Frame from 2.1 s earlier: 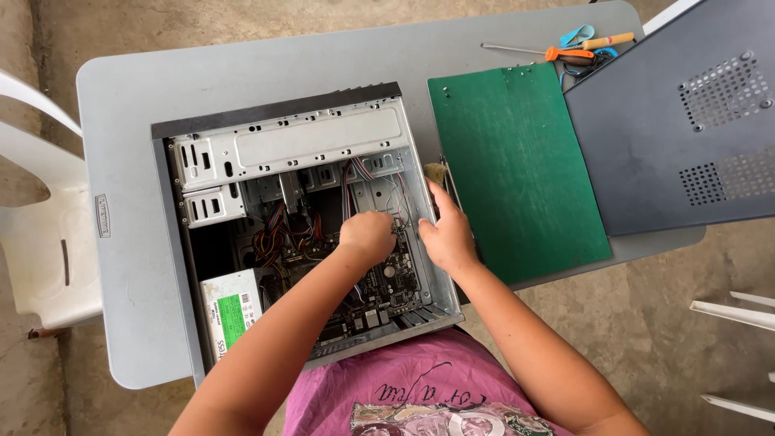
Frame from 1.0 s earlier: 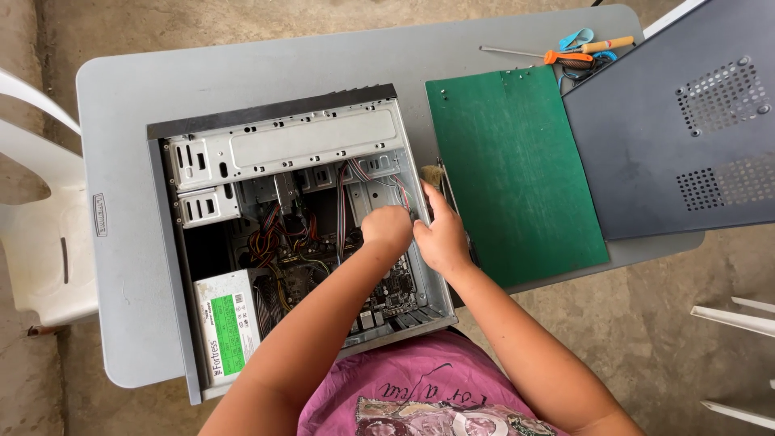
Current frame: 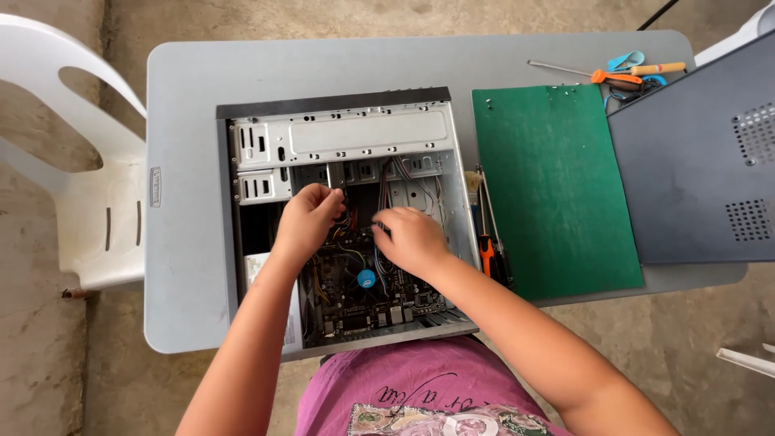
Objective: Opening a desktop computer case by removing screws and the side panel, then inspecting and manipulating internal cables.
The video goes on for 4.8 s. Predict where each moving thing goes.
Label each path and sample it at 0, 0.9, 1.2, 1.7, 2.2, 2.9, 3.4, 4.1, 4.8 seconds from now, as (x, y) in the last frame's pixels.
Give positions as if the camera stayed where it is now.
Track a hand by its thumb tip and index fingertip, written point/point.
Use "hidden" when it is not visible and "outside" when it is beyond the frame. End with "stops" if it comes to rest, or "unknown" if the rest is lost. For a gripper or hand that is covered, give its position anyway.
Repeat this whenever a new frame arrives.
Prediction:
black coiled data cable: hidden hidden hidden hidden hidden (416, 234) (478, 254) (564, 213) (628, 91)
thin front-panel wire bundle: (384, 203) (385, 240) (385, 240) (385, 240) (368, 198) (388, 215) (402, 201) (413, 201) (405, 211)
left hand: (341, 194)/(341, 202) (350, 200)/(345, 218) (376, 230)/(361, 231) (361, 221)/(357, 229) (365, 231)/(359, 228) (367, 220)/(369, 229) (427, 224)/(408, 220) (417, 217)/(409, 204) (401, 243)/(404, 239)
right hand: (374, 228)/(374, 222) (354, 199)/(358, 209) (366, 217)/(363, 217) (378, 224)/(383, 224) (376, 231)/(378, 227) (416, 225)/(416, 231) (481, 271)/(484, 269) (578, 224)/(592, 208) (629, 111)/(642, 112)

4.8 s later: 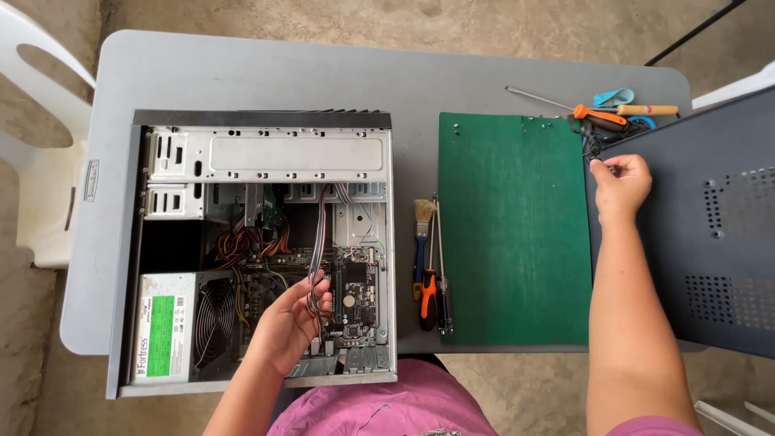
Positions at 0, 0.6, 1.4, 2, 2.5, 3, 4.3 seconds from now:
black coiled data cable: (591, 140) (574, 153) stops
thin front-panel wire bundle: (318, 248) (320, 250) (322, 227) stops
left hand: (310, 282)/(319, 276) (312, 293)/(320, 280) (275, 278)/(287, 268) (278, 260)/(283, 251) (269, 263)/(287, 252) (274, 259)/(279, 238) (256, 250)/(244, 245)
right hand: (595, 159)/(608, 163) (570, 193)/(577, 175) (322, 251)/(306, 245) (304, 279)/(311, 266) (307, 263)/(317, 263) (301, 267)/(311, 248) (267, 247)/(281, 253)

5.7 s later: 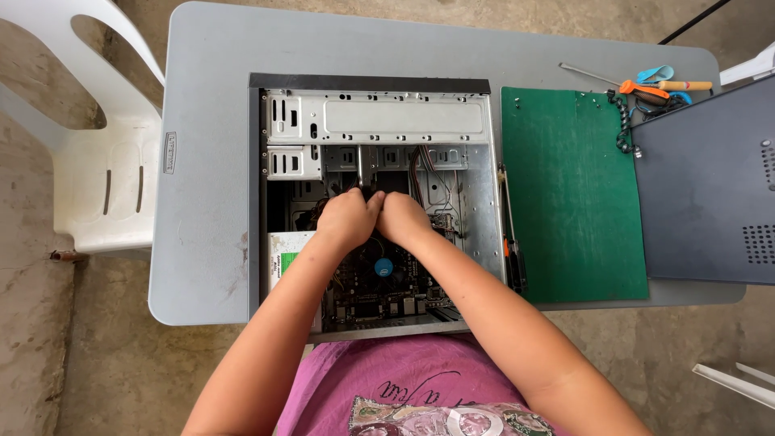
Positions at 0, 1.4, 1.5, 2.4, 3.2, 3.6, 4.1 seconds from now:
multicolored power cable bundle: (339, 206) (356, 206) (356, 206) (357, 205) (354, 200) stops
left hand: (383, 194)/(359, 210) (346, 213)/(337, 212) (346, 213)/(338, 212) (345, 212)/(339, 211) (344, 209)/(337, 214) stops
right hand: (371, 197)/(381, 223) (339, 275)/(353, 284) (336, 274)/(353, 284) (346, 279)/(350, 287) (341, 285)/(356, 291) (343, 290)/(349, 285) (340, 285)/(347, 286)

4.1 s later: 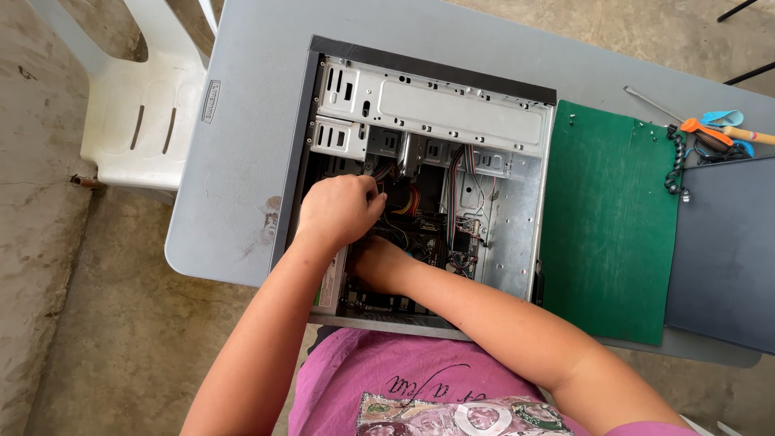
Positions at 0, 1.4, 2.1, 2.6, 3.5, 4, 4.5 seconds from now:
multicolored power cable bundle: (390, 188) (388, 187) (387, 191) (392, 197) (389, 179) (392, 213) (395, 202)
left hand: (379, 197)/(371, 204) (379, 196)/(370, 202) (379, 197)/(369, 203) (392, 217)/(394, 207) (369, 196)/(370, 179) (385, 212)/(366, 174) (389, 201)/(363, 190)
right hand: (356, 269)/(362, 271) (358, 270)/(363, 274) (355, 272)/(362, 270) (396, 213)/(391, 210) (400, 209)/(414, 200) (404, 234)/(397, 245) (426, 225)/(406, 217)

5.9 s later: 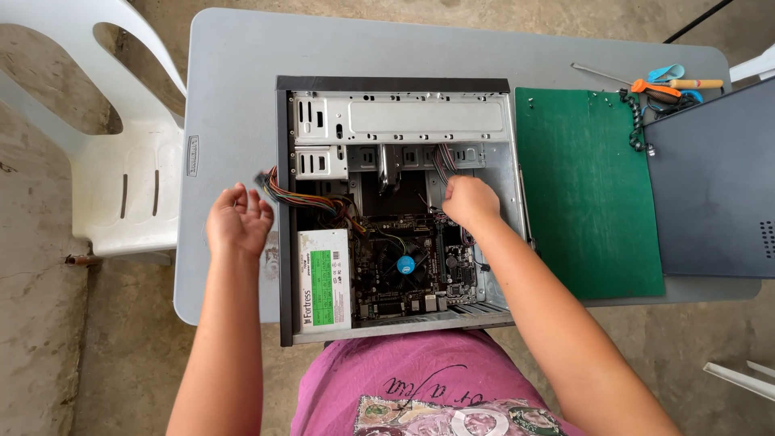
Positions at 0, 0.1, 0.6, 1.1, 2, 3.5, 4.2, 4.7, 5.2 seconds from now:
open desktop computer case: (400, 206) (400, 206) (400, 206) (400, 206) (396, 212) (354, 160) (356, 171) stops
multicolored power cable bundle: (303, 200) (303, 200) (277, 182) (292, 194) (291, 197) (347, 256) (323, 246) stops
thin front-panel wire bundle: (447, 176) (445, 171) (354, 111) stops
black-handled screwdriver: (527, 218) (527, 218) (527, 218) (527, 218) (527, 218) (568, 227) (538, 264) (546, 256) (535, 275)
left hand: (241, 190)/(233, 192) (240, 190)/(221, 187) (349, 207)/(359, 200) (352, 226)/(357, 230) (265, 179)/(265, 182) (347, 272)/(319, 276) (486, 260)/(482, 253) (487, 246)/(492, 244) (468, 258)/(479, 258)
right hand: (451, 203)/(450, 205) (445, 199)/(444, 200) (356, 239)/(356, 228) (451, 207)/(442, 201) (492, 333)/(508, 287) (535, 250)/(553, 259) (541, 285)/(536, 277) (543, 279)/(541, 270) (536, 296)/(525, 286)

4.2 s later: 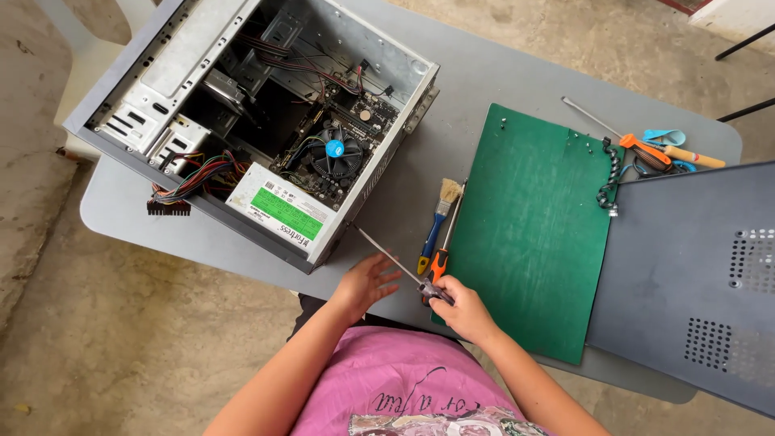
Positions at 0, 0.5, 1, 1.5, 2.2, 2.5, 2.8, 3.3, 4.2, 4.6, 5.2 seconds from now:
black-handled screwdriver: (407, 270) (411, 263) (402, 281) (401, 279) (411, 274) (410, 278) (411, 278) (410, 278) (411, 276) (426, 286) (433, 299)
left hand: (382, 257)/(389, 252) (393, 245)/(403, 246) (375, 253)/(389, 257) (374, 251)/(388, 255) (373, 242)/(386, 246) (377, 240)/(387, 243) (374, 244)/(383, 245) (369, 242)/(378, 239) (369, 243)/(371, 235) (346, 229)/(352, 226) (367, 258)/(365, 261)
right hand: (433, 303)/(434, 293) (433, 295)/(437, 287) (423, 311)/(420, 299) (421, 308)/(418, 294) (436, 300)/(440, 286) (440, 297)/(435, 289) (446, 293)/(444, 288) (437, 294)/(433, 290) (435, 303)/(433, 282) (448, 315)/(447, 294) (457, 326)/(456, 303)

